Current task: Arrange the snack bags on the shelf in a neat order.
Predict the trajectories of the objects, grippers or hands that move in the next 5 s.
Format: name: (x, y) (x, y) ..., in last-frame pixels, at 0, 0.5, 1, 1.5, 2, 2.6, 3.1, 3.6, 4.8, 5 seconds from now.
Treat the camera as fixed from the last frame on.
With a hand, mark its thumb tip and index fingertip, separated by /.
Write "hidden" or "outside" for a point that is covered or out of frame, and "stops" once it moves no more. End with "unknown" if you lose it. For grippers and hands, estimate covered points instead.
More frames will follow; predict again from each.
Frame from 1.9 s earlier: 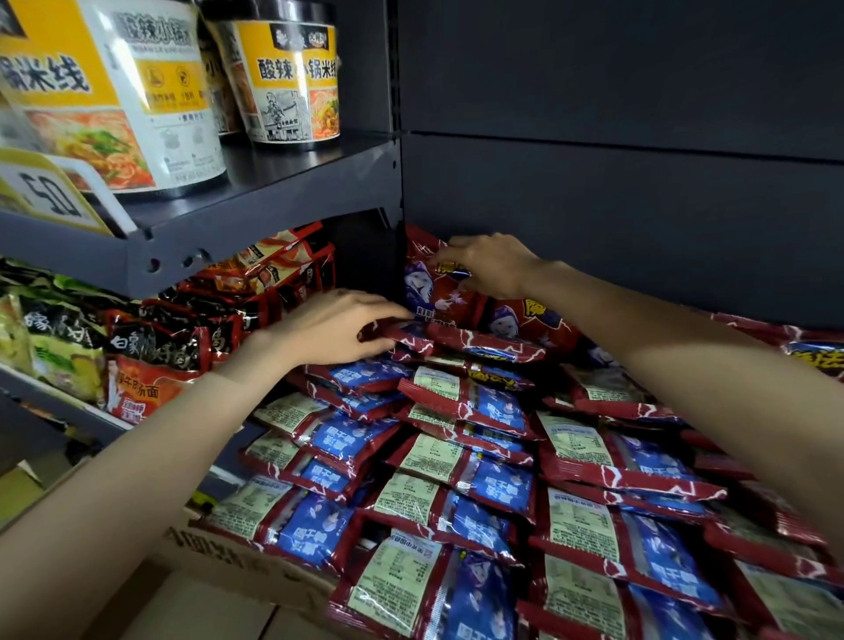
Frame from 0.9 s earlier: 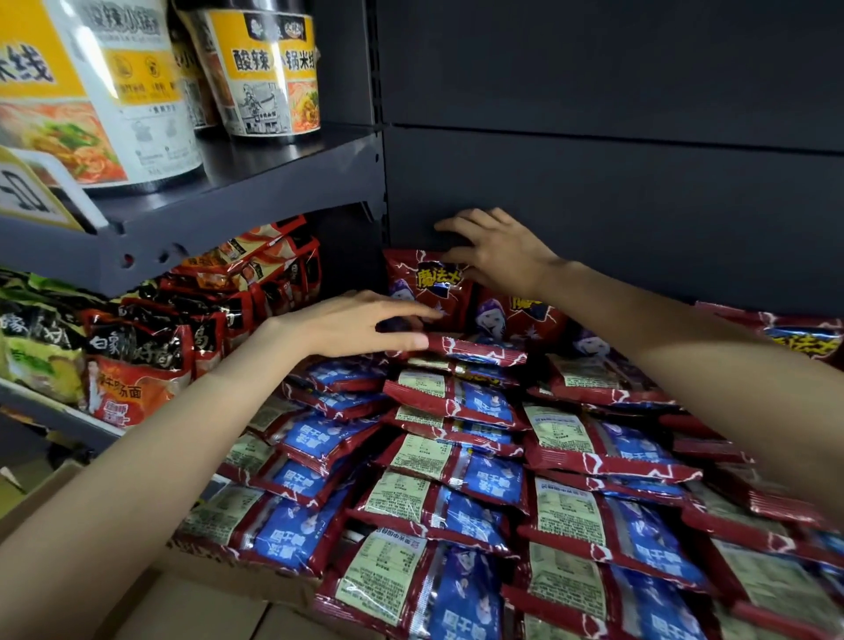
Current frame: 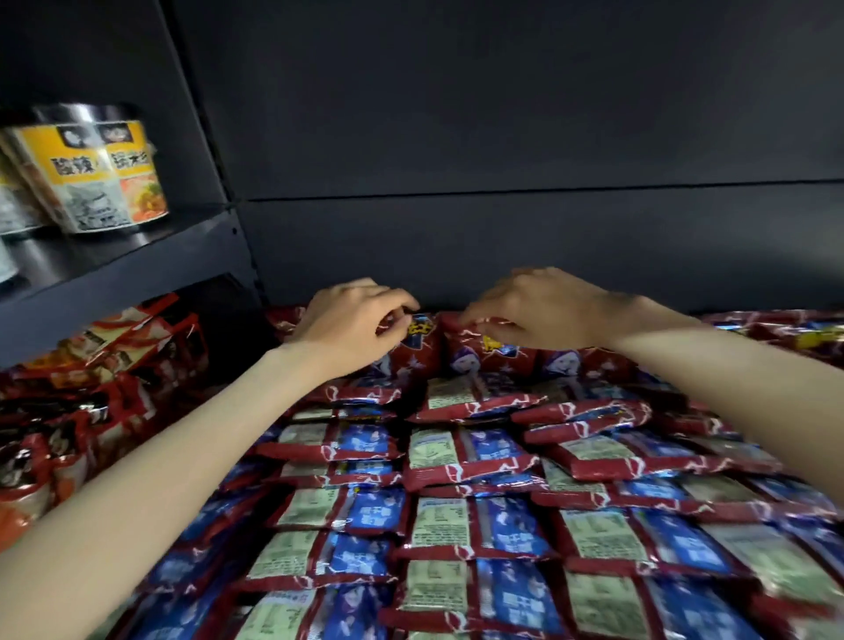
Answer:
dark red snack bag: hidden outside outside outside outside (843, 358) (838, 355) (822, 355) outside outside
left hand: (409, 312)/(417, 307) (762, 387)/(746, 349) outside/(835, 375) outside outside (823, 361)/outside (802, 368)/outside (789, 356)/(832, 328) outside outside
right hand: (476, 322)/(455, 314) outside outside outside outside outside outside/(809, 407) outside outside outside

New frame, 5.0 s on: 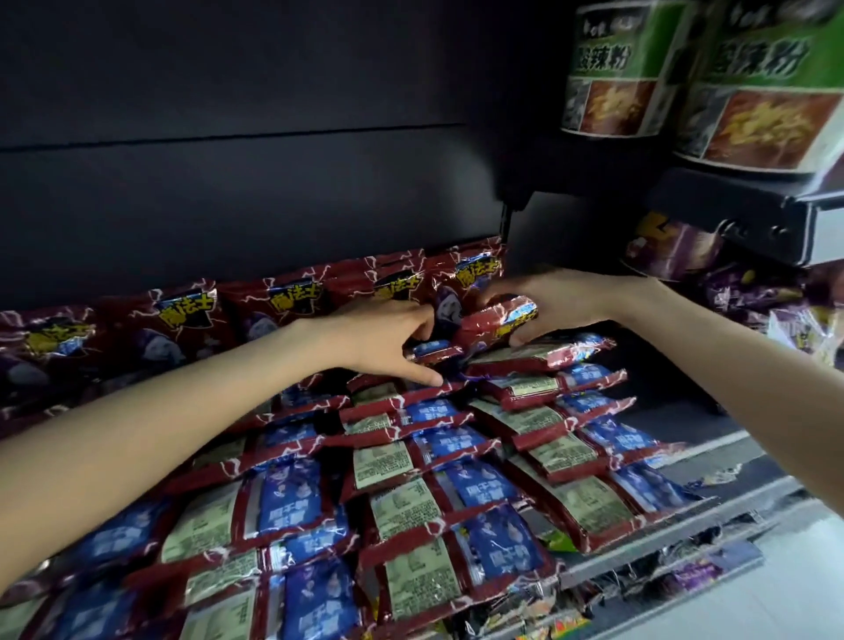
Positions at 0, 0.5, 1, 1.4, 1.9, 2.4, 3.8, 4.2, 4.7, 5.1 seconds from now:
dark red snack bag: (409, 362) (403, 360) (385, 320) (387, 322) (398, 322) (390, 321) stops
dark red snack bag: (497, 321) (491, 332) (473, 310) (473, 313) (479, 311) (475, 304) (471, 297) stops
dark red snack bag: hidden hidden hidden hidden hidden hidden (88, 384) (131, 355) (142, 389) (166, 359)
dark red snack bag: hidden hidden hidden hidden hidden hidden (266, 325) (254, 334) (257, 362) (283, 331)
left hand: (440, 381)/(426, 338) (418, 367)/(439, 339) (395, 291)/(414, 257) (402, 275)/(403, 256) (414, 309)/(437, 275) (382, 355)/(413, 255) (120, 361)/(127, 341) (159, 320)/(153, 288) (157, 406)/(197, 349) (186, 358)/(199, 295)
right hand: (506, 343)/(475, 298) (505, 341)/(482, 307) (476, 280)/(470, 254) (465, 281)/(473, 261) (468, 279)/(456, 250) (471, 346)/(453, 259) (304, 286)/(254, 268) (254, 334)/(227, 281) (268, 374)/(225, 332) (284, 339)/(260, 275)

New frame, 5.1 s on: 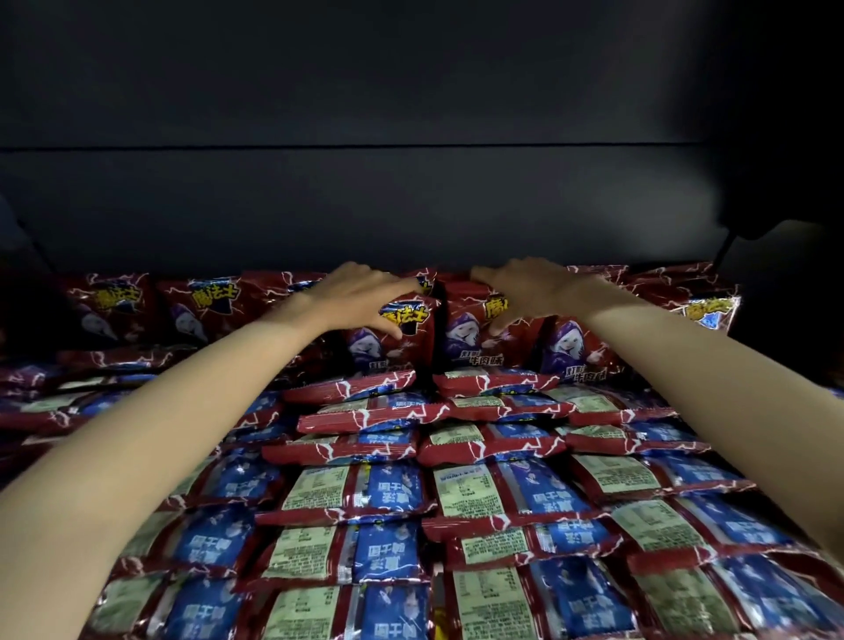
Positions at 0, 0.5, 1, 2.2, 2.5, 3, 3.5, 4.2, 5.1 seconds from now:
dark red snack bag: (390, 334) (394, 328) (395, 323) (392, 306) stops
dark red snack bag: (491, 326) (488, 323) (483, 321) (489, 309) stops
dark red snack bag: hidden hidden hidden (109, 413) (107, 363) (133, 370) (132, 348) (188, 328) (194, 327)
dark red snack bag: hidden hidden hidden (248, 369) (229, 367) (227, 362) (260, 338) (293, 324) (283, 320)
left hand: (404, 336)/(417, 282) (396, 322)/(423, 295) (401, 357)/(432, 275) (178, 368)/(188, 340) (160, 383)/(182, 334) (155, 384)/(190, 346) (162, 329)/(194, 320) (209, 340)/(229, 287) (214, 352)/(232, 288)
right hand: (488, 333)/(470, 272) (482, 298)/(471, 267) (496, 352)/(461, 272) (317, 362)/(303, 337) (246, 391)/(236, 334) (262, 380)/(229, 342) (256, 323)/(264, 310) (306, 333)/(284, 290) (284, 345)/(270, 275)

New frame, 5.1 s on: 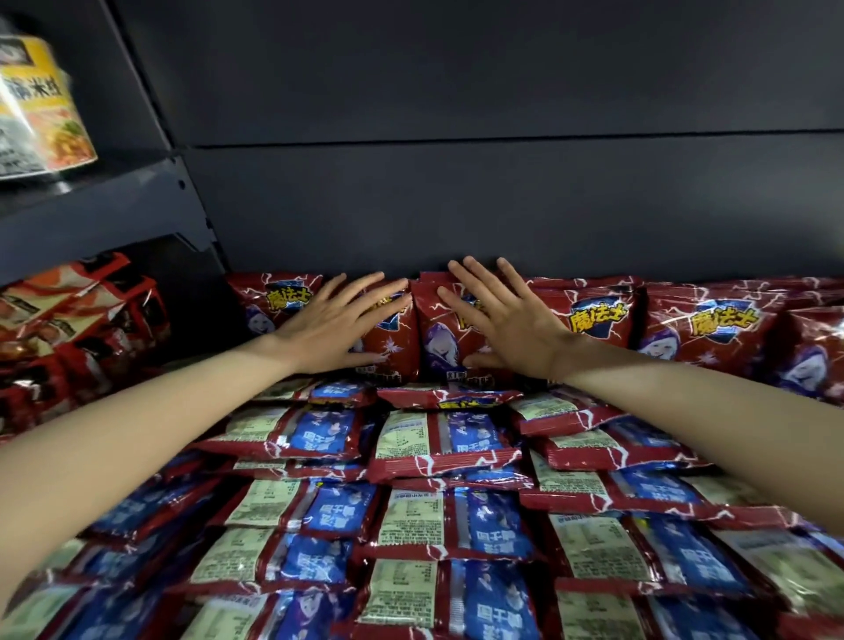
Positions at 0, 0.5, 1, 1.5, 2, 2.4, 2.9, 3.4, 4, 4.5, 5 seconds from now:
dark red snack bag: hidden (250, 377) (252, 350) (258, 324) (236, 336) (267, 329) (276, 329) (264, 331) stops
dark red snack bag: hidden (145, 422) (145, 422) (159, 400) (183, 396) (196, 396) (214, 388) (214, 388) (194, 403) (259, 349) (263, 343)
dark red snack bag: (316, 391) (316, 391) (316, 391) (316, 391) (316, 391) (316, 391) (316, 391) (316, 391) (287, 395) (351, 343) (354, 344)
left hand: (383, 359)/(406, 292) (224, 347)/(249, 323) (248, 338)/(251, 323) (231, 397)/(231, 374) (202, 383)/(195, 379) (216, 363)/(224, 362) (262, 346)/(265, 289) (195, 345)/(223, 331) (223, 397)/(249, 384) (278, 315)/(283, 291) (269, 388)/(296, 313)
right hand: (461, 356)/(448, 280) (338, 376)/(330, 367) (296, 362)/(294, 332) (294, 298)/(261, 268) (266, 334)/(233, 303) (296, 292)/(243, 280) (311, 339)/(277, 299) (275, 355)/(273, 324) (329, 390)/(299, 379) (371, 300)/(354, 293) (366, 364)/(313, 311)

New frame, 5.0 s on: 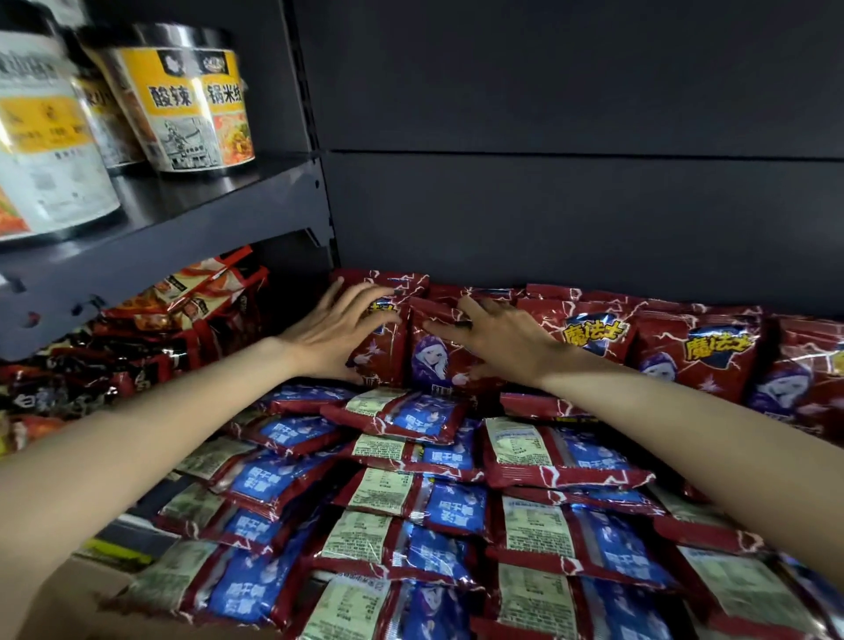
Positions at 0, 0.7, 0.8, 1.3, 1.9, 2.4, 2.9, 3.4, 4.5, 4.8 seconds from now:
dark red snack bag: (551, 406) (551, 406) (551, 406) (551, 406) (571, 386) (581, 372) (573, 367) (582, 360) stops
dark red snack bag: hidden hidden hidden (729, 451) (716, 412) (698, 389) (690, 385) (702, 379) stops
left hand: (366, 381)/(397, 312) (369, 369)/(411, 298) (376, 350)/(415, 301) (587, 408)/(583, 374) (595, 378)/(591, 353) (604, 412)/(663, 343) (559, 406)/(619, 313) (653, 356)/(663, 323) outside outside
right hand: (464, 368)/(421, 312) (466, 366)/(437, 308) (458, 353)/(444, 313) (686, 399)/(659, 384) (733, 387)/(686, 351) (757, 356)/(683, 321) (673, 418)/(653, 339) (760, 396)/(712, 352) outside outside

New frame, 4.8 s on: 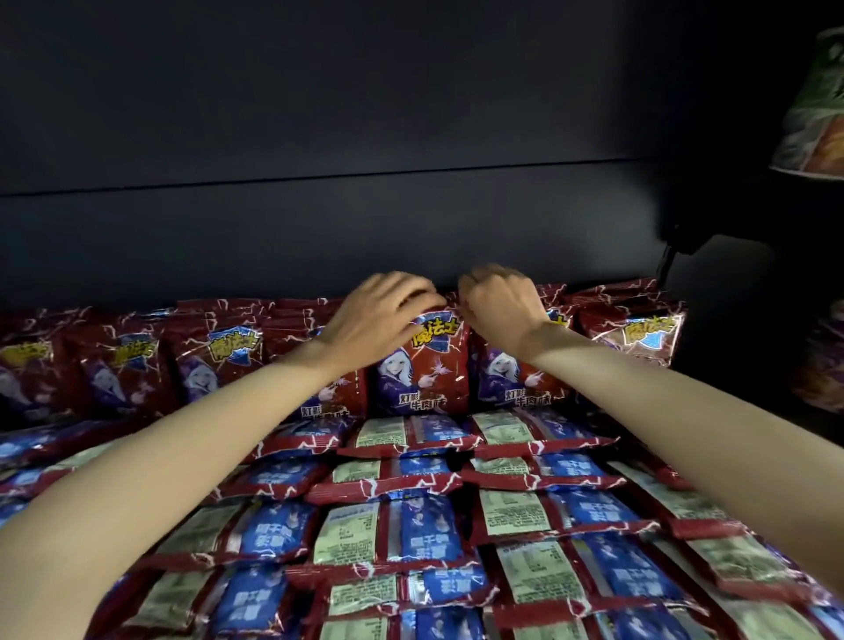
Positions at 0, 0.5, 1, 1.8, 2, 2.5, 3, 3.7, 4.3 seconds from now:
dark red snack bag: (633, 340) (633, 340) (633, 340) (626, 357) (615, 359) (618, 358) (718, 362) (718, 362) hidden
dark red snack bag: (538, 430) (538, 430) (538, 430) (538, 430) (538, 430) (538, 430) (538, 430) (536, 386) (529, 374)
dark red snack bag: hidden hidden hidden (670, 425) (670, 425) (670, 425) (670, 425) (640, 382) (623, 375)
left hand: (427, 330)/(438, 294) (418, 393)/(433, 304) (417, 399)/(438, 310) (444, 398)/(471, 331) (480, 382)/(512, 333) (486, 383)/(527, 358) (556, 396)/(549, 373) (541, 343)/(537, 332) (540, 414)/(574, 334)
right hand: (465, 298)/(470, 291) (452, 372)/(440, 301) (459, 352)/(447, 278) (580, 389)/(520, 339) (587, 379)/(543, 321) (635, 390)/(592, 313) (660, 400)/(622, 352) (679, 334)/(655, 313) (626, 355)/(600, 315)

